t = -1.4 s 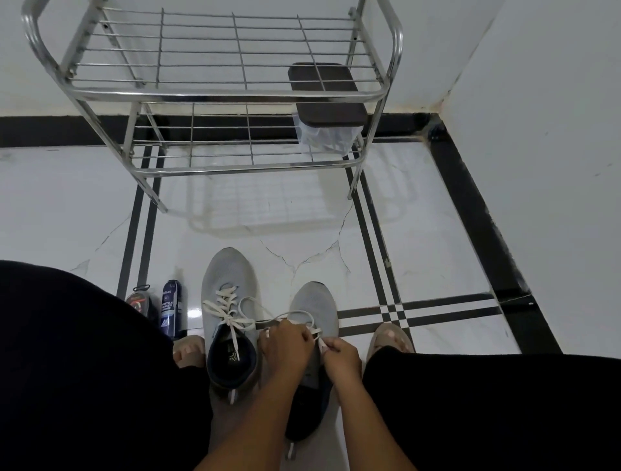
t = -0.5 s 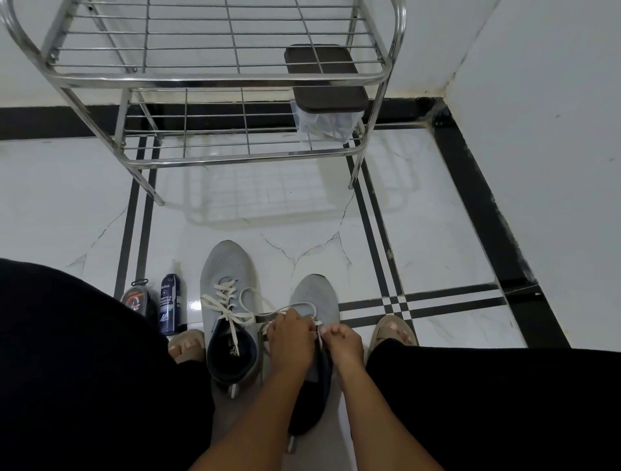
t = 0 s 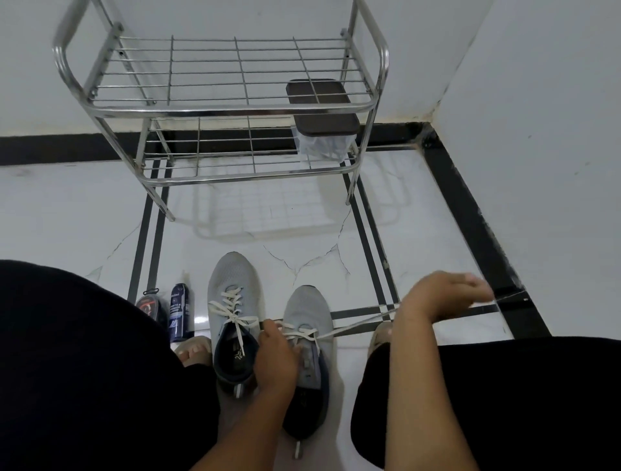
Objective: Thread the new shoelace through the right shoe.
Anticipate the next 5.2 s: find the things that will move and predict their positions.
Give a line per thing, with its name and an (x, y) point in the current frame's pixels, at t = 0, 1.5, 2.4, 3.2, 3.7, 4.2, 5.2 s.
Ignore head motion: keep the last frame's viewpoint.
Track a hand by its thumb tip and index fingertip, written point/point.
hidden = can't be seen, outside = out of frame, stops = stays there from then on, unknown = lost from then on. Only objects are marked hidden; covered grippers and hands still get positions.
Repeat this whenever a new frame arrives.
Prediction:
gray sneaker: (308, 366) (308, 373) (306, 375) (309, 375) (309, 376) (308, 371) (307, 379)
white shoelace: (312, 335) (313, 340) (301, 344) (300, 346) (313, 344) (310, 343) (296, 347)
left hand: (302, 343)/(278, 331) (299, 336)/(283, 333) (290, 352)/(294, 354) (253, 292)/(260, 295) (285, 336)/(287, 344) (295, 344)/(285, 351) (307, 293)/(313, 299)
right hand: (465, 288)/(464, 282) (345, 328)/(345, 330) (301, 350)/(309, 357) (338, 364)/(338, 361) (330, 364)/(331, 363) (322, 359)/(331, 364) (318, 336)/(317, 339)

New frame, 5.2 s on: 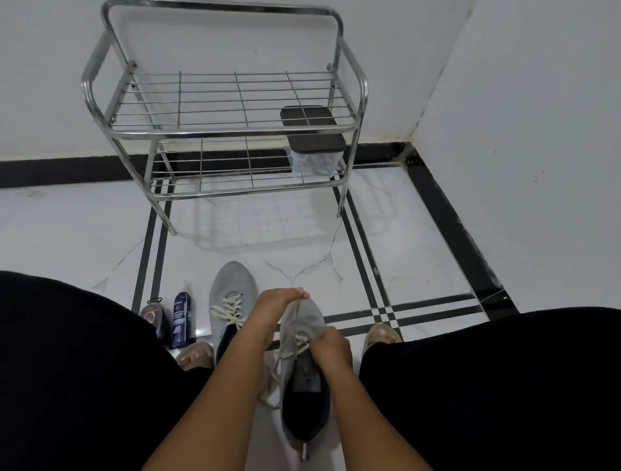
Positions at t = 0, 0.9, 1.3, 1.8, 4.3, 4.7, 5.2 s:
white shoelace: (294, 342) (296, 322) (302, 333) (303, 334) (310, 344) stops
left hand: (303, 292)/(308, 298) (247, 302)/(244, 310) (306, 316)/(311, 323) (313, 317)/(310, 323) (293, 349)/(284, 356) (285, 344)/(282, 349) (299, 354)/(287, 350)
right hand: (315, 335)/(314, 338) (346, 327)/(346, 334) (317, 314)/(314, 313) (323, 320)/(317, 317) (370, 333)/(378, 332) (323, 354)/(324, 357) (333, 311)/(332, 308)

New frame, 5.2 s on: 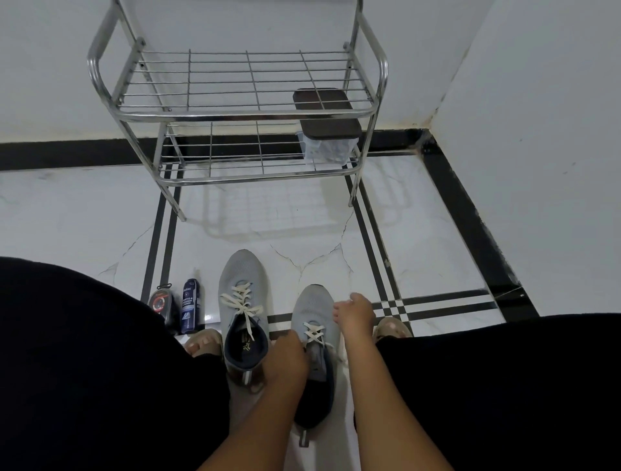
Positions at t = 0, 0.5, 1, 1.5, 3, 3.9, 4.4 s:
white shoelace: (316, 334) (310, 333) (305, 335) (314, 341) (309, 337) (302, 333) (301, 324)
left hand: (307, 345)/(295, 340) (290, 350)/(295, 350) (290, 350)/(296, 353) (288, 350)/(294, 352) (290, 346)/(283, 346) (293, 278)/(314, 289) (280, 277)/(294, 279)
right hand: (342, 303)/(341, 300) (314, 342)/(312, 342) (314, 346)/(308, 351) (335, 355)/(339, 349) (329, 350)/(332, 351) (325, 306)/(317, 307) (320, 309)/(321, 316)

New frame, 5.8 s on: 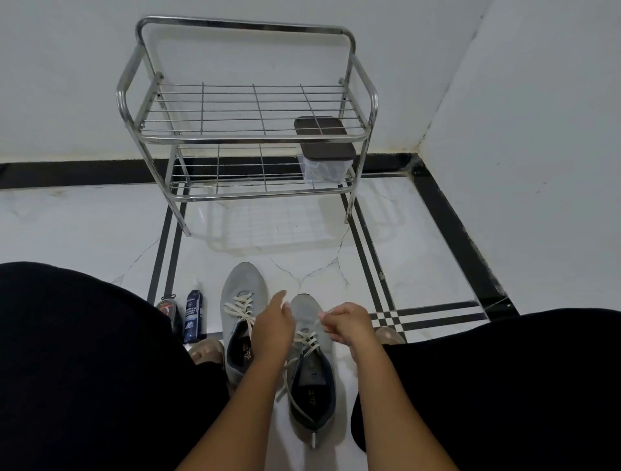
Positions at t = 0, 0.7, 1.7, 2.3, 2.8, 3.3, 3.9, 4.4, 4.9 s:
left hand: (284, 303)/(285, 292) (311, 323)/(308, 330) (313, 350)/(314, 353) (293, 352)/(286, 347) (297, 356)/(283, 350) (293, 349)/(294, 354) (306, 354)/(294, 350) (286, 359)/(289, 362) (285, 359)/(295, 361)
right hand: (321, 315)/(329, 316) (334, 321)/(330, 323) (326, 358)/(318, 353) (362, 350)/(347, 351) (327, 358)/(324, 365) (324, 352)/(323, 356) (346, 324)/(344, 317) (311, 352)/(309, 355) (307, 359)/(306, 361)

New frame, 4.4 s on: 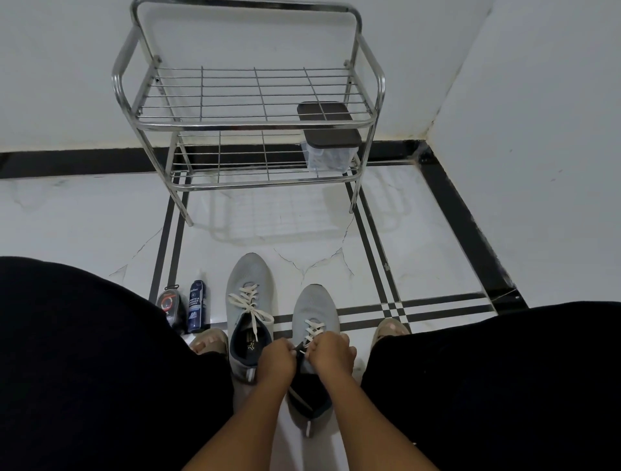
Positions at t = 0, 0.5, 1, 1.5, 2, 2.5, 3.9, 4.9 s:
left hand: (289, 350)/(292, 353) (288, 350)/(299, 353) (274, 325)/(273, 324) (300, 351)/(294, 358) (293, 356)/(290, 357) (297, 342)/(295, 333) (269, 278)/(287, 284) (323, 341)/(318, 346)
right hand: (314, 343)/(312, 346) (310, 351)/(309, 352) (332, 388)/(339, 384) (330, 351)/(332, 352) (339, 352)/(339, 352) (335, 354)/(335, 353) (354, 319)/(347, 322) (326, 361)/(327, 359)

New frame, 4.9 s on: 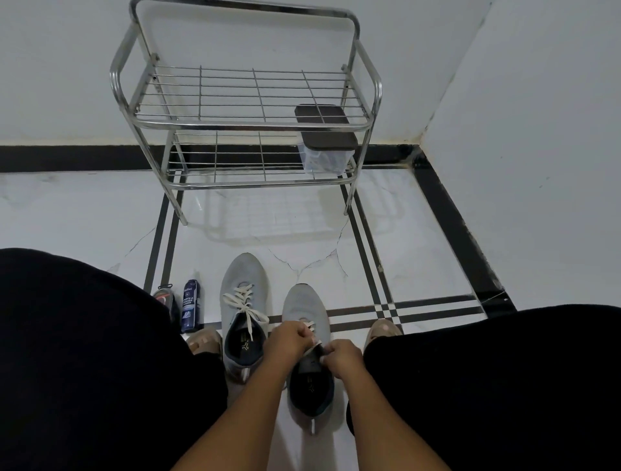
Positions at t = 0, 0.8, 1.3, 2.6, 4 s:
left hand: (318, 341)/(313, 345) (315, 344)/(314, 348) (316, 347)/(316, 344) (280, 353)/(280, 352) (304, 335)/(299, 337)
right hand: (320, 360)/(322, 359) (330, 364)/(324, 362) (326, 357)/(320, 353) (353, 345)/(351, 347) (337, 295)/(329, 293)

